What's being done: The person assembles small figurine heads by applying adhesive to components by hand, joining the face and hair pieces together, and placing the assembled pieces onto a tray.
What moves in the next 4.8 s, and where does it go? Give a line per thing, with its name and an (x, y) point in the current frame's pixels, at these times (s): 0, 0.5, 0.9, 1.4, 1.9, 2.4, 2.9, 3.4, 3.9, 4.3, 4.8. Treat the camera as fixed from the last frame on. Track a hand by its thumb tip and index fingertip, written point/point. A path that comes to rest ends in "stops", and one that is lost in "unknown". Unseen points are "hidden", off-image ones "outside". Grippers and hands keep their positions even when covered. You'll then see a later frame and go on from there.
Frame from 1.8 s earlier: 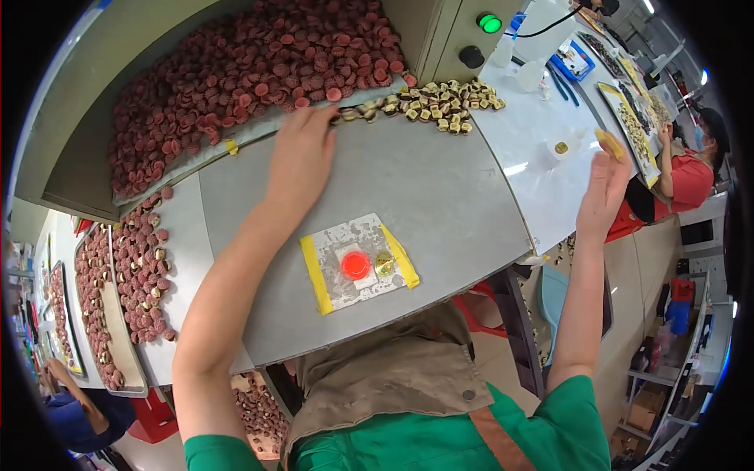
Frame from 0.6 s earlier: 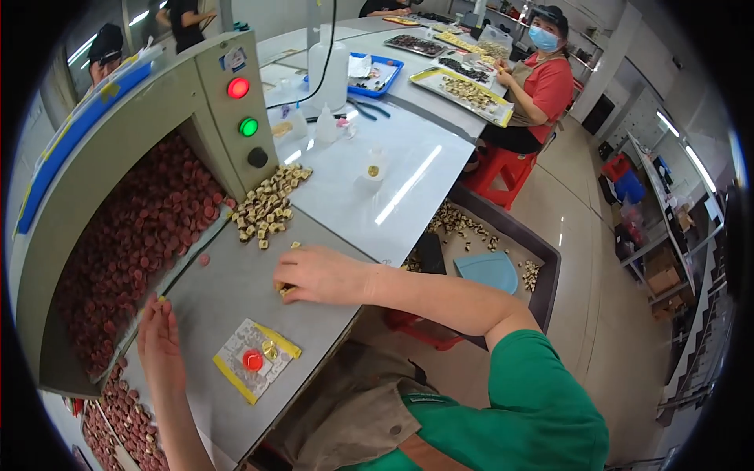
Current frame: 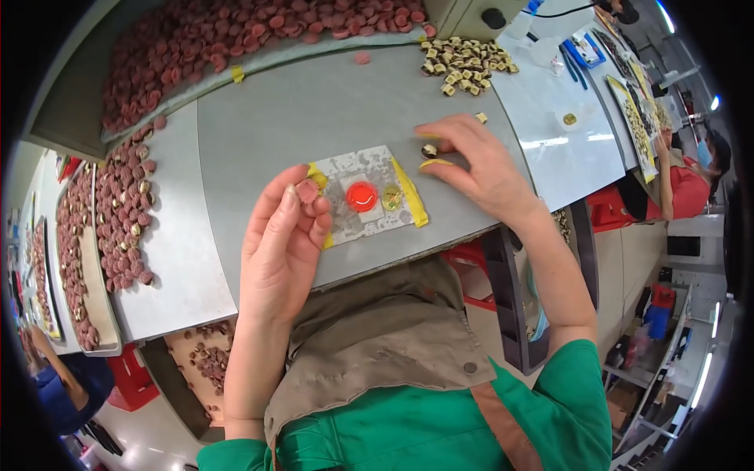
pink hair piece: (307, 191) (287, 201) (297, 199) (309, 206) (327, 207) (346, 210) (356, 228) (350, 230) hidden hidden hidden
cream and brown face piece: (430, 150) (405, 159) (404, 162) (348, 202) (341, 207) (357, 209) (366, 230) (360, 232) hidden hidden hidden
pink hair piece: (362, 58) (362, 58) (362, 58) (362, 58) (362, 58) (362, 58) (362, 58) (362, 58) (362, 58) (362, 58) (369, 74)
cream and brown face piece: (481, 118) (481, 118) (481, 118) (481, 118) (481, 118) (481, 118) (481, 118) (481, 118) (481, 118) (481, 118) (472, 139)
left hand: (283, 196)/(299, 167) (261, 209)/(286, 177) (278, 210)/(295, 177) (293, 214)/(306, 186) (318, 217)/(326, 192) (342, 221)/(343, 196) (354, 234)/(329, 179) (367, 241)/(341, 189) (71, 249)/(68, 245) (121, 165)/(110, 141) (368, 77)/(366, 63)
right hand: (430, 169)/(424, 136) (418, 164)/(413, 149) (418, 172)/(412, 156) (366, 209)/(353, 193) (350, 218)/(345, 193) (362, 224)/(363, 195) (347, 241)/(351, 210) (352, 238)/(354, 221) unknown

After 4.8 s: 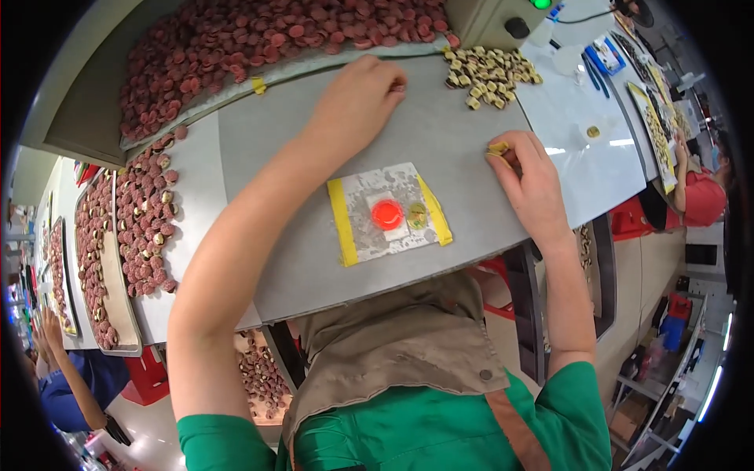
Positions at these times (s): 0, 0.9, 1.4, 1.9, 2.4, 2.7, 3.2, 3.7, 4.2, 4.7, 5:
pink hair piece: (397, 86) (323, 203) (323, 205) (328, 204) (331, 200) (341, 206) (346, 213) (378, 231) (382, 228) (384, 237) (383, 238)
cream and brown face piece: (495, 152) (467, 150) (466, 147) (409, 206) (394, 212) (398, 207) (360, 214) (386, 235) (389, 231) (395, 235) (395, 235)
left hand: (399, 93)/(396, 79) (295, 220)/(309, 183) (291, 216)/(314, 187) (291, 222)/(310, 191) (293, 219)/(313, 188) (300, 219)/(326, 193) (327, 228)/(335, 199) (381, 250)/(344, 185) (384, 248)/(357, 194) (386, 253)/(350, 203) (380, 258)/(342, 200)
right hand: (498, 157)/(503, 143) (466, 166)/(467, 145) (474, 153)/(464, 139) (414, 218)/(402, 198) (396, 225)/(378, 209) (397, 228)/(384, 209) (357, 238)/(342, 210) (376, 252)/(366, 226) (375, 241)/(376, 228) (369, 254)/(372, 238) (362, 258)/(364, 240)

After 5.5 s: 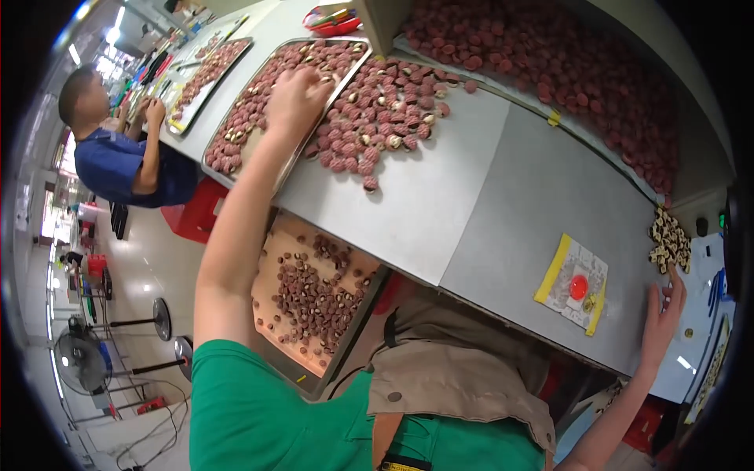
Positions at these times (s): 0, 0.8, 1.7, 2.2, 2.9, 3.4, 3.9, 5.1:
pink hair piece: hidden hidden (550, 265) (530, 247) (514, 236) (517, 242) (536, 262) (498, 220)
cream and brown face piece: hidden (662, 270) (618, 289) (596, 277) (535, 267) (535, 269) (539, 269) hidden
left hand: (331, 83)/(318, 80) (544, 96)/(536, 86) (540, 253)/(557, 244) (515, 235)/(537, 227) (501, 227)/(522, 219) (504, 235)/(523, 227) (526, 259)/(540, 253) (504, 228)/(508, 201)
right hand: (657, 286)/(669, 268) (658, 274)/(667, 268) (608, 302)/(623, 283) (596, 289)/(603, 275) (542, 281)/(544, 262) (543, 283)/(543, 265) (536, 283)/(551, 261) (583, 305)/(611, 274)

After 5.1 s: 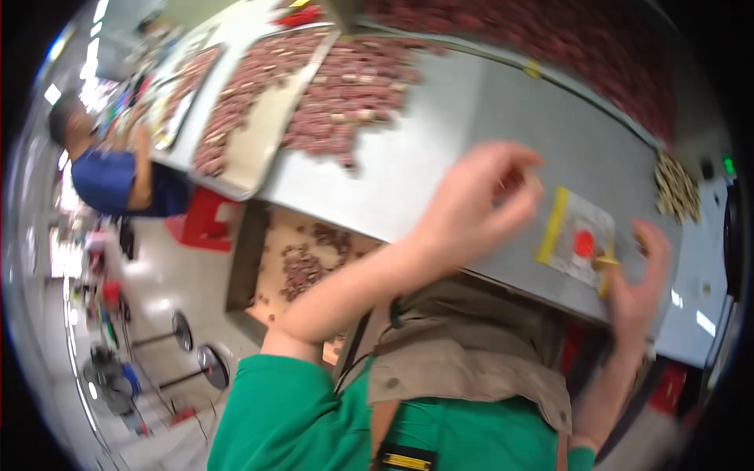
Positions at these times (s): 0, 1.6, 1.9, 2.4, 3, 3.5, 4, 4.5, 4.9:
pink hair piece: hidden (570, 180) (575, 208) (574, 209) (569, 203) (569, 204) (575, 208) (588, 231) (588, 235)
cream and brown face piece: hidden (647, 232) (632, 232) (629, 225) (626, 222) (630, 227) (589, 243) (602, 243) (593, 242)
left hand: (522, 187)/(521, 157) (579, 188)/(574, 168) (569, 212)/(578, 193) (564, 204)/(576, 186) (554, 194)/(570, 181) (553, 193)/(571, 182) (564, 202)/(577, 186) (580, 224)/(588, 215) (585, 237)/(590, 222)
right hand: (612, 259)/(636, 223) (649, 240)/(655, 224) (636, 247)/(640, 218) (632, 236)/(633, 214) (628, 236)/(631, 212) (636, 240)/(638, 224) (594, 257)/(595, 238) (604, 254)/(607, 235) (584, 259)/(603, 235)

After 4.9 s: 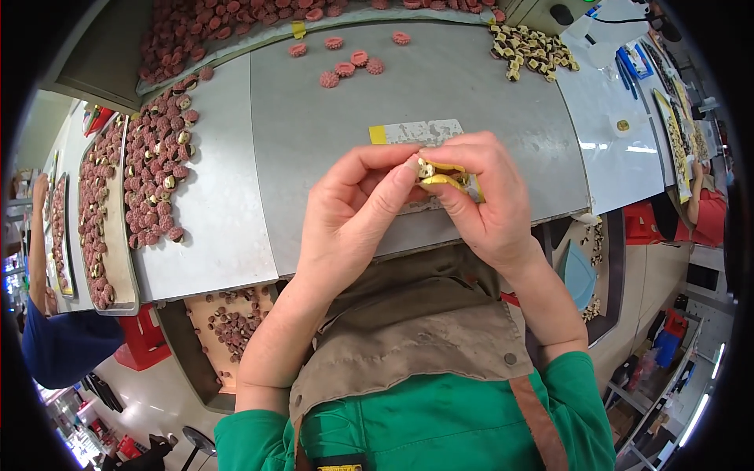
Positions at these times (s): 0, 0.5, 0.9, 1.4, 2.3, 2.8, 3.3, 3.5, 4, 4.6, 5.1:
pink hair piece: (415, 166) (440, 185) (428, 192) hidden hidden hidden hidden hidden hidden hidden hidden
cream and brown face piece: (425, 170) (446, 194) (434, 197) hidden hidden hidden hidden hidden hidden hidden hidden
pink hair piece: (329, 79) (329, 79) (329, 79) (329, 79) (316, 111) (369, 145) (361, 146) (360, 148) (364, 144) (378, 150) (403, 153)
cream and brown face piece: hidden hidden hidden hidden (508, 88) (504, 104) (488, 104) (487, 106) (471, 124) (432, 162) (415, 150)
left hand: (409, 172)/(414, 149) (437, 205)/(416, 142) (438, 205)/(425, 153) (111, 202)/(101, 207) (346, 113)/(344, 99) (346, 147)/(362, 120) (335, 149)/(357, 122) (329, 151)/(356, 125) (337, 150)/(359, 120) (354, 153)/(371, 126) (383, 154)/(400, 136)
right hand: (426, 193)/(433, 156) (433, 196)/(451, 170) (430, 199)/(440, 174) (540, 113)/(543, 86) (511, 96)/(515, 80) (505, 114)/(508, 97) (483, 119)/(482, 96) (495, 120)/(492, 94) (487, 133)/(480, 116) (453, 170)/(441, 154) (432, 163)/(429, 136)

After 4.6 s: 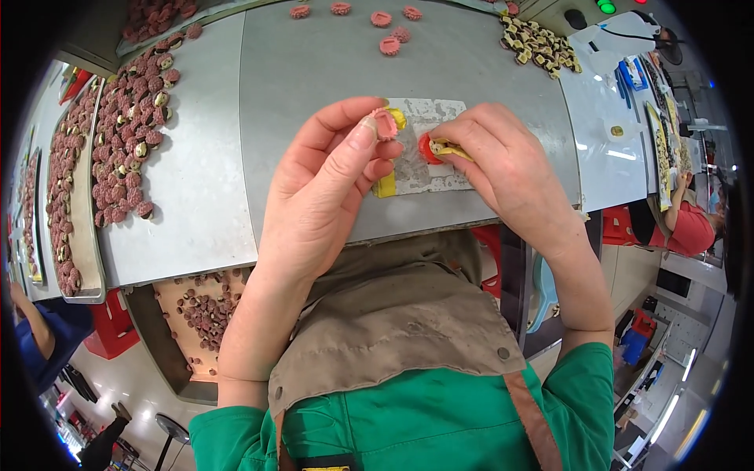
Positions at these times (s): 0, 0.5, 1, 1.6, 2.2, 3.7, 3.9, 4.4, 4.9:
pink hair piece: (384, 125) (415, 131) (440, 159) (428, 160) hidden hidden hidden hidden hidden
cream and brown face piece: (436, 146) (428, 130) (446, 165) (432, 166) hidden hidden hidden hidden hidden
pink hair piece: (299, 11) (299, 11) (299, 11) (299, 11) (299, 11) (400, 125) (406, 117) stops
cream and brown face piece: hidden hidden hidden hidden hidden (503, 98) (509, 100) (454, 134) (446, 137)
left hand: (359, 126)/(377, 98) (392, 130)/(408, 113) (432, 162)/(407, 99) (437, 174)/(417, 113) (66, 188)/(56, 187) (381, 118)/(400, 92) (385, 112)/(405, 91) (372, 110)/(396, 83) (373, 116)/(397, 88)
right hand: (457, 157)/(448, 138) (446, 146)/(444, 116) (426, 177)/(434, 136) (424, 171)/(436, 148) (551, 73)/(552, 52) (512, 120)/(511, 88) (520, 113)/(515, 90) (477, 145)/(467, 124) (467, 150)/(456, 128)

